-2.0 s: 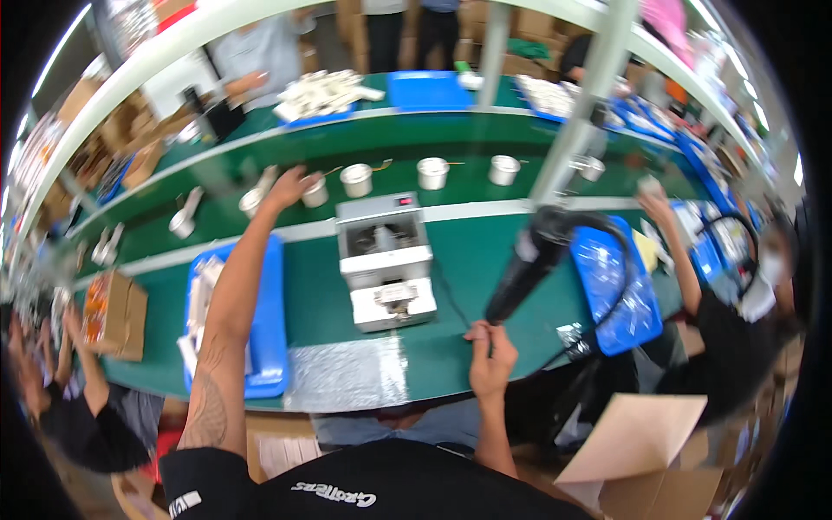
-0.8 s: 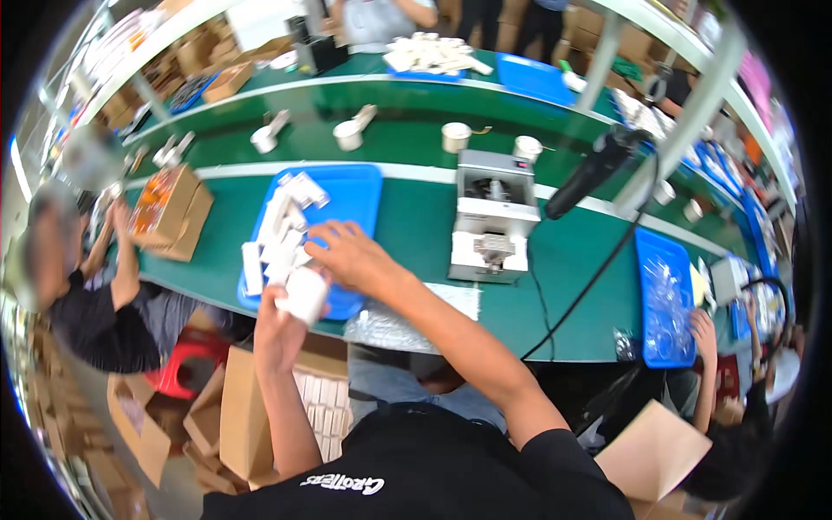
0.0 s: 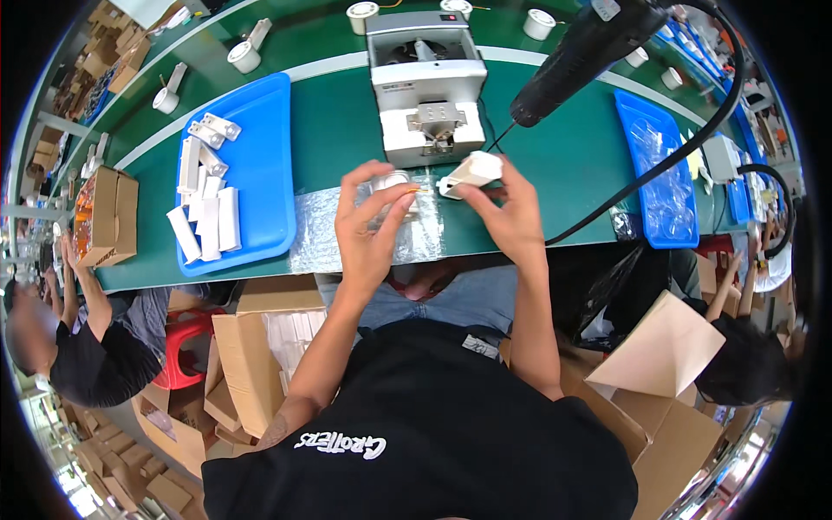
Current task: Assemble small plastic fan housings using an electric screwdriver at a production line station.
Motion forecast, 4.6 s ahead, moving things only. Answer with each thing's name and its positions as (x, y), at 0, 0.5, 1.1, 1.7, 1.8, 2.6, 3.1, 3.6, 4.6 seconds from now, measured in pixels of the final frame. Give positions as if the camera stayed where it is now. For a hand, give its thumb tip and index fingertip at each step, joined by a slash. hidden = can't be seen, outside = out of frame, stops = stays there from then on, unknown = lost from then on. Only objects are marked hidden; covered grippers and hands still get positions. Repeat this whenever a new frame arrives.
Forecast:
black electric screwdriver: (578, 58) (578, 58) (578, 58) (578, 58) (578, 58) (578, 58) (609, 72) (525, 30) (540, 56)
white plastic fan handle: (471, 174) (444, 172) (429, 162) (419, 190) (422, 183) (415, 163) (403, 168) (402, 169) (411, 160)
left hand: (410, 200)/(412, 186) (406, 198)/(405, 187) (420, 215)/(399, 166) (417, 221)/(404, 166) (417, 222)/(404, 167) (419, 215)/(398, 172) (415, 213)/(393, 166) (413, 215)/(392, 170) (421, 209)/(394, 167)
right hand: (458, 192)/(469, 160) (437, 194)/(450, 139) (425, 182)/(431, 139) (432, 205)/(415, 162) (432, 203)/(417, 157) (545, 72)/(597, 61) (638, 86)/(564, 15) outside (450, 0)/outside

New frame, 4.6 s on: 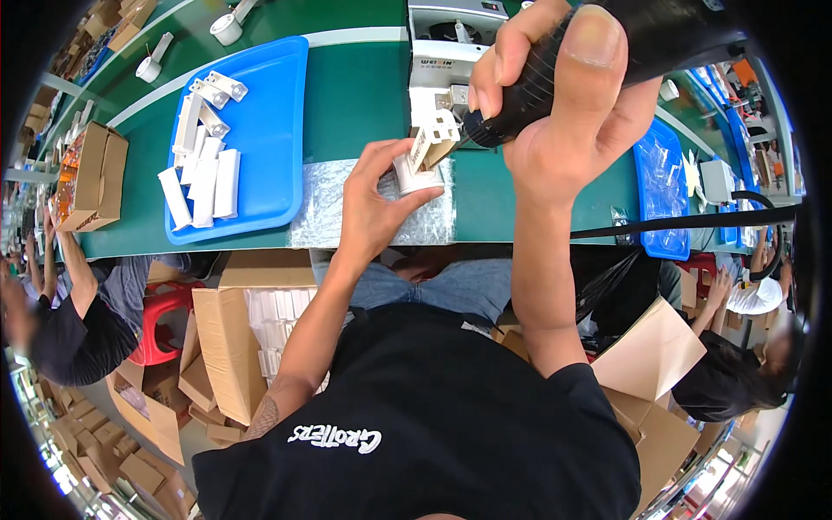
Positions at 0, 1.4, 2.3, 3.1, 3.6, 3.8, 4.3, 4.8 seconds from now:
black electric screwdriver: (591, 62) (593, 77) (608, 57) (627, 69) (605, 64) (594, 59) (593, 51) (673, 97)
right hand: (591, 0)/outside outside (552, 109)/(663, 65) (667, 14)/outside (532, 17)/outside (566, 8)/outside (502, 39)/(523, 18) (617, 131)/(655, 124)

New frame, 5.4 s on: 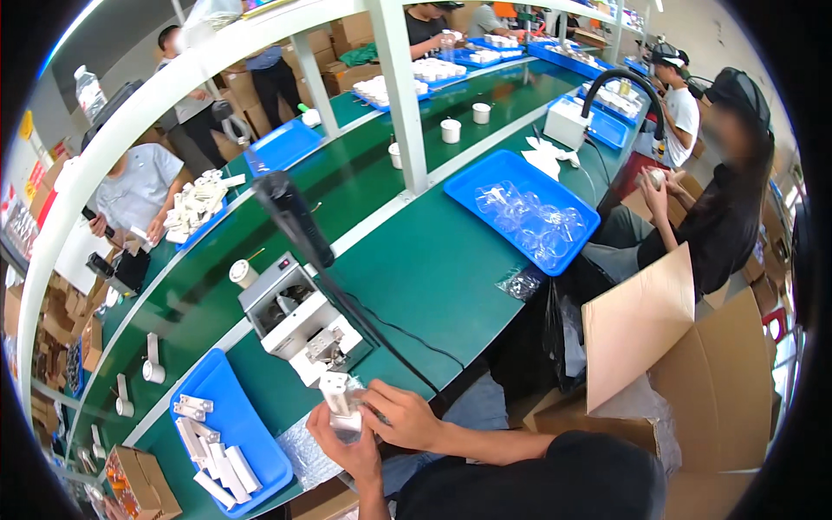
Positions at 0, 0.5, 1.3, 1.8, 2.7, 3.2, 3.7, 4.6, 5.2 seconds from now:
round white fan head: (346, 424) (348, 425) (369, 416) (200, 334) (179, 355) stops
white plastic fan handle: (337, 393) (342, 391) (330, 391) (182, 298) (184, 322) stops
round white fan head: (242, 273) (242, 273) (242, 273) (242, 273) (223, 312) (355, 517) (419, 491) (391, 466) (376, 474)
white plastic fan handle: (243, 468) (243, 468) (243, 468) (243, 468) (243, 468) (243, 468) (243, 452) (381, 394) (382, 410)
left hand: (363, 412)/(331, 403) (366, 411)/(335, 399) (376, 421)/(349, 391) (199, 324)/(193, 314) (238, 304)/(230, 288) outside (438, 504)/(445, 495) (396, 503)/(398, 439) (371, 503)/(382, 450)
right hand: (363, 409)/(362, 399) (364, 414)/(362, 399) (389, 394)/(391, 394) (390, 375)/(390, 373) (388, 371)/(389, 370) (282, 449)/(273, 445) (268, 471)/(231, 430) (405, 434)/(375, 368) (398, 353)/(390, 319)

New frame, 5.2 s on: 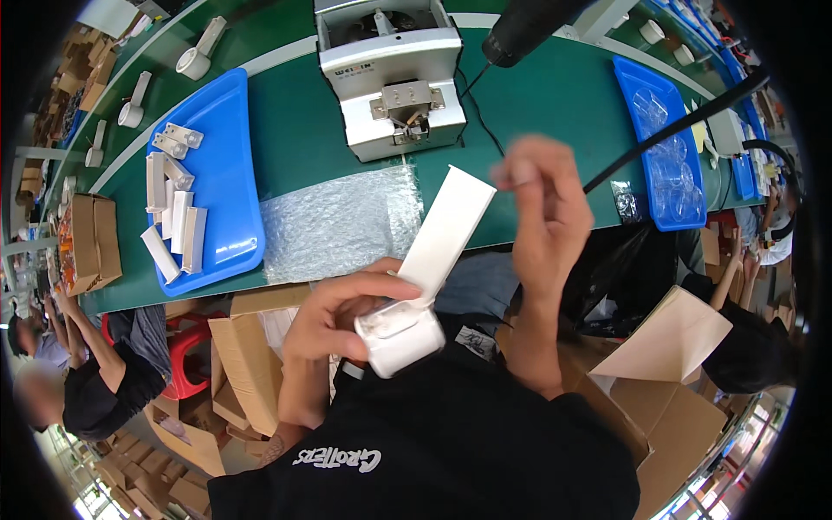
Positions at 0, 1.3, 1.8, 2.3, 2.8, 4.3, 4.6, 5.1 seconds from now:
black electric screwdriver: (530, 23) (530, 23) (530, 23) (530, 23) (530, 23) (572, 50) (528, 42) (497, 58)
round white fan head: (400, 338) (373, 209) (367, 205) (368, 207) (378, 208) (389, 192) stops
white plastic fan handle: (445, 234) (468, 152) (419, 162) (410, 191) (402, 173) (402, 145) stops
left hand: (359, 365)/(410, 291) (387, 200)/(393, 185) (401, 224)/(378, 166) (401, 226)/(383, 166) (402, 222)/(381, 172) (413, 204)/(381, 155) stops
right hand: (507, 170)/(525, 124) (443, 164)/(478, 119) (402, 184)/(412, 133) (393, 205)/(393, 164) (395, 202)/(395, 147) unknown

